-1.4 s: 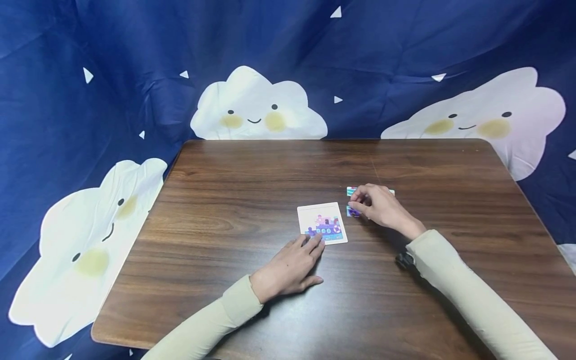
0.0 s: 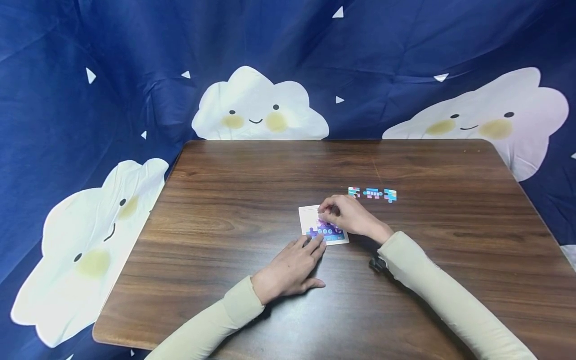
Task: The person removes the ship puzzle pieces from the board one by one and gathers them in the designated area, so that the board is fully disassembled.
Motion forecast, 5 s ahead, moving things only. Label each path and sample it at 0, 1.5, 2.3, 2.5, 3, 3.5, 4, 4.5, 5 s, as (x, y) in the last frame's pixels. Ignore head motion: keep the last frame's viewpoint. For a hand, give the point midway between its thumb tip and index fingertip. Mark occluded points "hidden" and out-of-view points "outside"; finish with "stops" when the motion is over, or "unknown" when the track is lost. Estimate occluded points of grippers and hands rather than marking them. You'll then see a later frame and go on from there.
pink and purple cross-shaped puzzle piece: (324, 223) (324, 224) (324, 222) (330, 217) (354, 215) (369, 212) (375, 213) stops
right hand: (328, 215) (328, 216) (330, 218) (336, 214) (359, 208) (374, 205) (380, 205) stops

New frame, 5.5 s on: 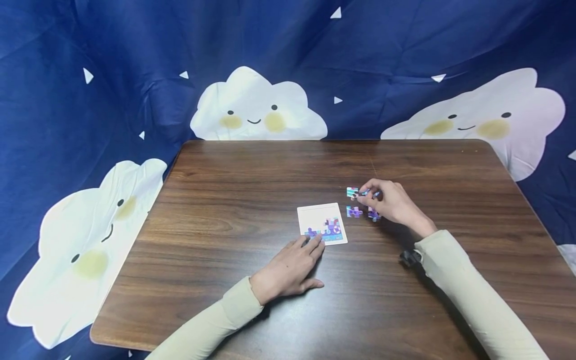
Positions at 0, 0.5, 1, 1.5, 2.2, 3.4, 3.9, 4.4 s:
purple and pink edge puzzle piece: (332, 222) (332, 222) (332, 223) (332, 223) (333, 222) (340, 218) (359, 214) (380, 210)
right hand: (367, 196) (346, 209) (337, 215) (337, 217) (337, 217) (346, 218) (363, 214) (385, 208)

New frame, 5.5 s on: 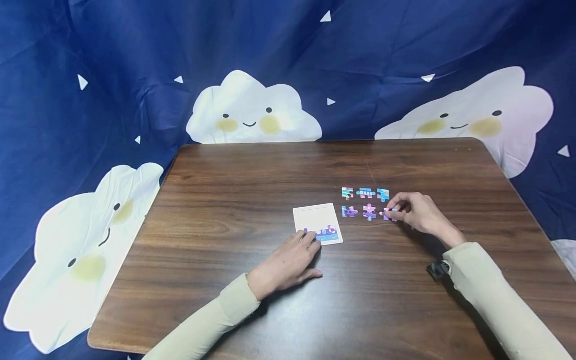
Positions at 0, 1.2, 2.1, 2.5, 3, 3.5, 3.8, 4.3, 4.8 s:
right hand: (395, 213) (357, 206) (323, 218) stops

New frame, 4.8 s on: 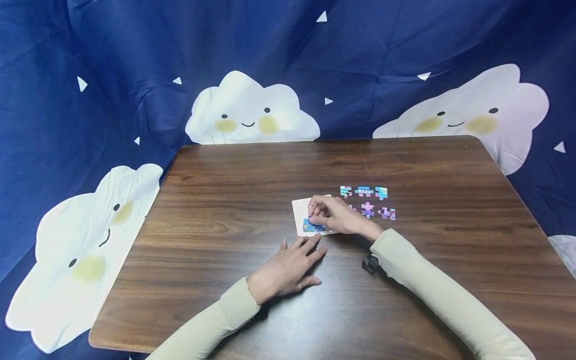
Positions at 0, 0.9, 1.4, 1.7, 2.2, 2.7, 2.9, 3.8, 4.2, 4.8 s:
blue corner puzzle piece with purple hull: (310, 225) (344, 224) (348, 230) stops
right hand: (318, 218) (351, 218) (356, 225) (355, 226) (351, 220) (336, 213) (330, 213) (324, 219) stops

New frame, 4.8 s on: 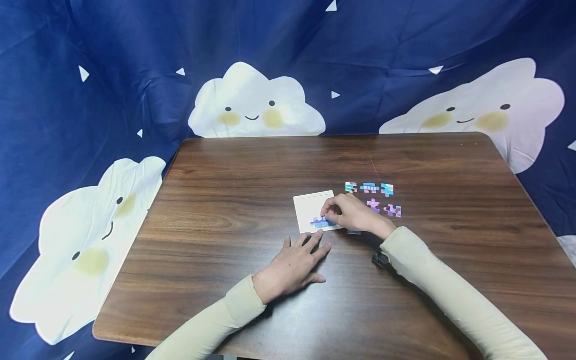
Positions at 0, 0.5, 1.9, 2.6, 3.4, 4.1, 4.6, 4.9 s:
blue edge puzzle piece with portholes: (320, 223) (321, 222) (325, 219) (356, 222) (376, 229) stops
right hand: (332, 216) (332, 216) (337, 217) (367, 218) (388, 225) (387, 225) (378, 213) (364, 207)

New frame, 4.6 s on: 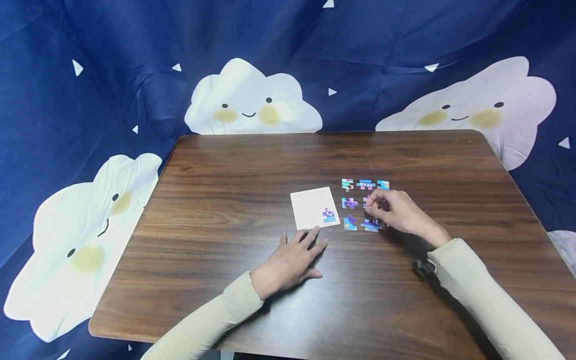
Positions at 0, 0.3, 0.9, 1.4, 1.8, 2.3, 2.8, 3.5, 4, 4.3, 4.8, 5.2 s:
blue corner puzzle piece with life ring: (328, 216) (328, 216) (328, 216) (328, 216) (328, 215) (328, 216) (328, 217) (329, 215) (329, 217) (330, 219) (340, 216) (359, 216)
right hand: (374, 209) (360, 203) (339, 199) (332, 202) (334, 206) (333, 207) (331, 209) (332, 216) (332, 217) (335, 216) (346, 212) (366, 213)

